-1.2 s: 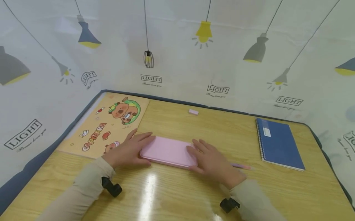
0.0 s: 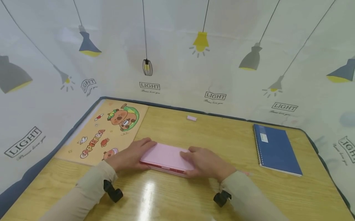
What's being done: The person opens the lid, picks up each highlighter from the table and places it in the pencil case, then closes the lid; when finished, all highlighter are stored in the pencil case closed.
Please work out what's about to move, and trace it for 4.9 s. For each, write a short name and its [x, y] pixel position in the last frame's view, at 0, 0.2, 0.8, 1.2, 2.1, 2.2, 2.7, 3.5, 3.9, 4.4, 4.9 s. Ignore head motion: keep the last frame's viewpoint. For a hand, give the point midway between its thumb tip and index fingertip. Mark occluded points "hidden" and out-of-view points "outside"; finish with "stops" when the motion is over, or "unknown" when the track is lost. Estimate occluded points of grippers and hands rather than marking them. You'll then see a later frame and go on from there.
pink pencil case: [167, 158] [167, 158] [172, 155] [173, 151] stops
lavender and coral highlighter: [234, 171] [234, 171] [234, 171] [234, 171] [234, 171] [234, 171] [234, 171] [234, 170] [218, 160] [185, 156] [177, 158]
left hand: [157, 153] [155, 150] [154, 146] [154, 149] [155, 152] stops
right hand: [182, 160] [183, 158] [193, 144] [198, 132] [204, 132] [212, 136] [233, 160] [237, 167] [221, 159] [191, 155] [183, 157]

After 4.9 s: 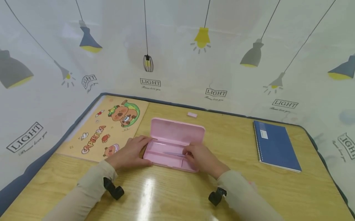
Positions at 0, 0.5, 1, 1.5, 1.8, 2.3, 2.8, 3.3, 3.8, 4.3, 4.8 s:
light blue highlighter: [223, 170] [223, 170] [223, 170] [223, 170] [223, 170] [223, 169] [223, 169] [217, 160] [188, 149] [177, 152] [177, 152]
right hand: [183, 154] [184, 154] [195, 151] [223, 161] [229, 163] [228, 166] [227, 167] [222, 159] [195, 149] [183, 152] [183, 152]

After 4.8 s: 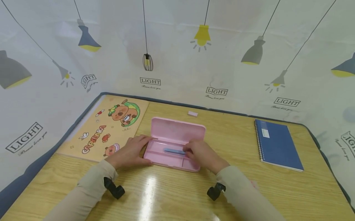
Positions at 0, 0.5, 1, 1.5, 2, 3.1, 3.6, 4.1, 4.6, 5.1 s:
periwinkle highlighter: [227, 173] [227, 173] [227, 173] [227, 173] [227, 173] [227, 167] [215, 158] [194, 152] [178, 151] [178, 149]
right hand: [184, 151] [185, 150] [201, 150] [227, 160] [230, 167] [229, 165] [218, 156] [197, 150] [185, 152] [183, 151]

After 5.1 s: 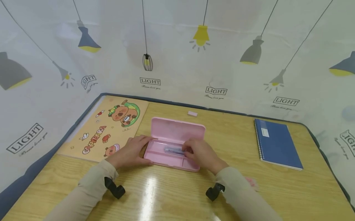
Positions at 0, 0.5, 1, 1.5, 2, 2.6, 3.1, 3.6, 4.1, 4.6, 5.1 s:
purple highlighter: [232, 177] [232, 177] [232, 177] [232, 177] [232, 177] [234, 177] [234, 175] [225, 165] [198, 154] [181, 151] [179, 152]
right hand: [183, 151] [185, 149] [200, 151] [226, 158] [239, 170] [237, 173] [237, 172] [228, 164] [206, 154] [189, 150] [185, 152]

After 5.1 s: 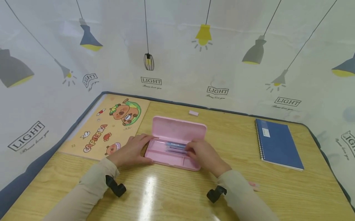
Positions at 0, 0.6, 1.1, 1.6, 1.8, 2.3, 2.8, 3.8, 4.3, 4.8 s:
pink highlighter: [238, 181] [238, 181] [238, 181] [238, 181] [238, 181] [238, 181] [238, 179] [224, 168] [196, 156] [177, 154]
right hand: [186, 151] [186, 149] [196, 151] [219, 159] [228, 164] [237, 177] [237, 177] [224, 166] [202, 155] [185, 154]

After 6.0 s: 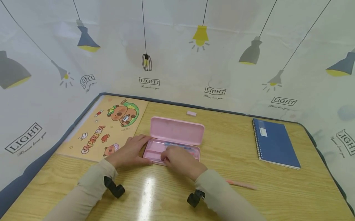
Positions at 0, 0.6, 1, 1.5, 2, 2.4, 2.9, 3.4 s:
peach orange highlighter: [240, 185] [240, 185] [240, 185] [240, 185] [240, 185] [238, 184] [233, 177] [209, 162]
right hand: [164, 158] [165, 155] [182, 151] [220, 160] [239, 179] [237, 181] [234, 176] [213, 163]

